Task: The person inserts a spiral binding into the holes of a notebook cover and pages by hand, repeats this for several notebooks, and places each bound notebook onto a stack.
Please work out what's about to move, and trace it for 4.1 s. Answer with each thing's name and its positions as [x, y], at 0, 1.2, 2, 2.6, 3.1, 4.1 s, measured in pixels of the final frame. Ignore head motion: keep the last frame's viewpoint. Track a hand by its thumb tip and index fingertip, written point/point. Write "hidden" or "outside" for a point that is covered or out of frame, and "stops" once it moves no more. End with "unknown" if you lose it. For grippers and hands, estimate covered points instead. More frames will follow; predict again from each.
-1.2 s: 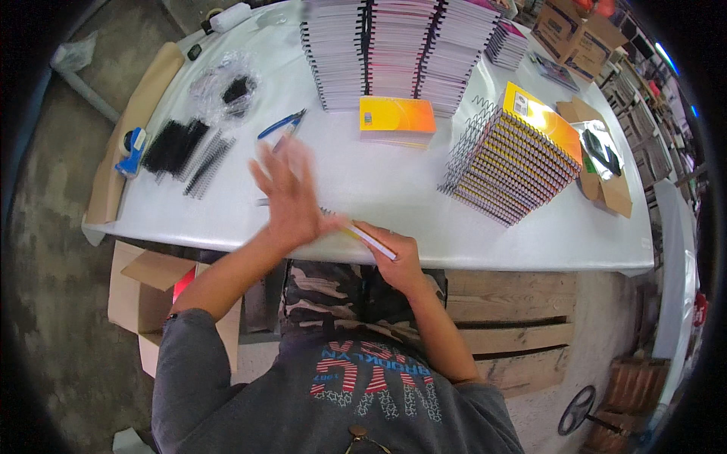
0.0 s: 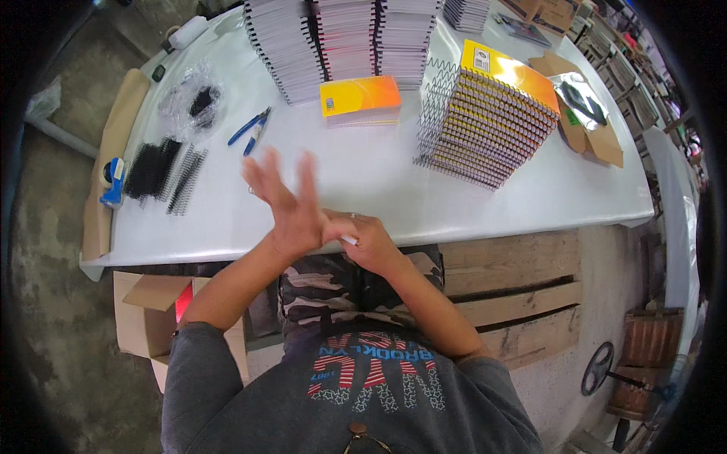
yellow-orange notebook: [346, 239] [477, 58] [515, 77] stops
yellow-orange notebook: [360, 95] [360, 95] [360, 95] [361, 94] [347, 198] [348, 200]
left hand: [350, 273]/[338, 218] [445, 89]/[420, 48] [466, 51]/[451, 59] [356, 123]/[360, 106] [321, 206]/[324, 175] [293, 194]/[295, 201]
right hand: [337, 236]/[325, 214] [508, 113]/[522, 94] [555, 107]/[550, 108] [474, 160]/[468, 148] [362, 198]/[355, 176] [367, 207]/[356, 188]

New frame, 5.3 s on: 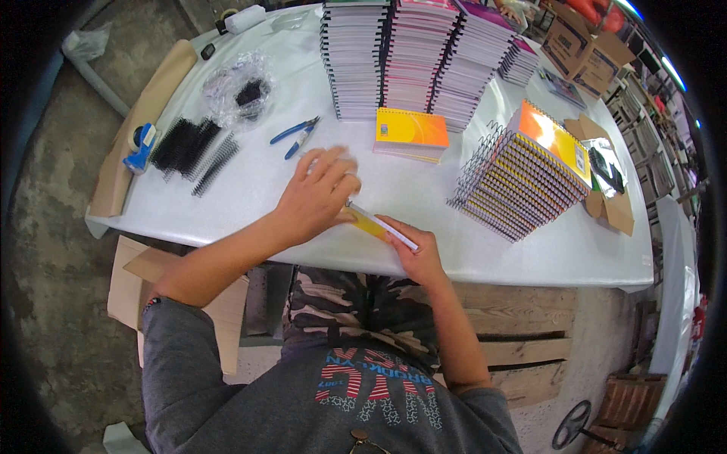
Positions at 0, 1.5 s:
yellow-orange notebook: [378, 226] [360, 256]
black spiral binding coil: [346, 204] [330, 225]
left hand: [350, 219]/[355, 175] [366, 287]/[345, 227]
right hand: [388, 237]/[380, 218] [361, 259]/[351, 232]

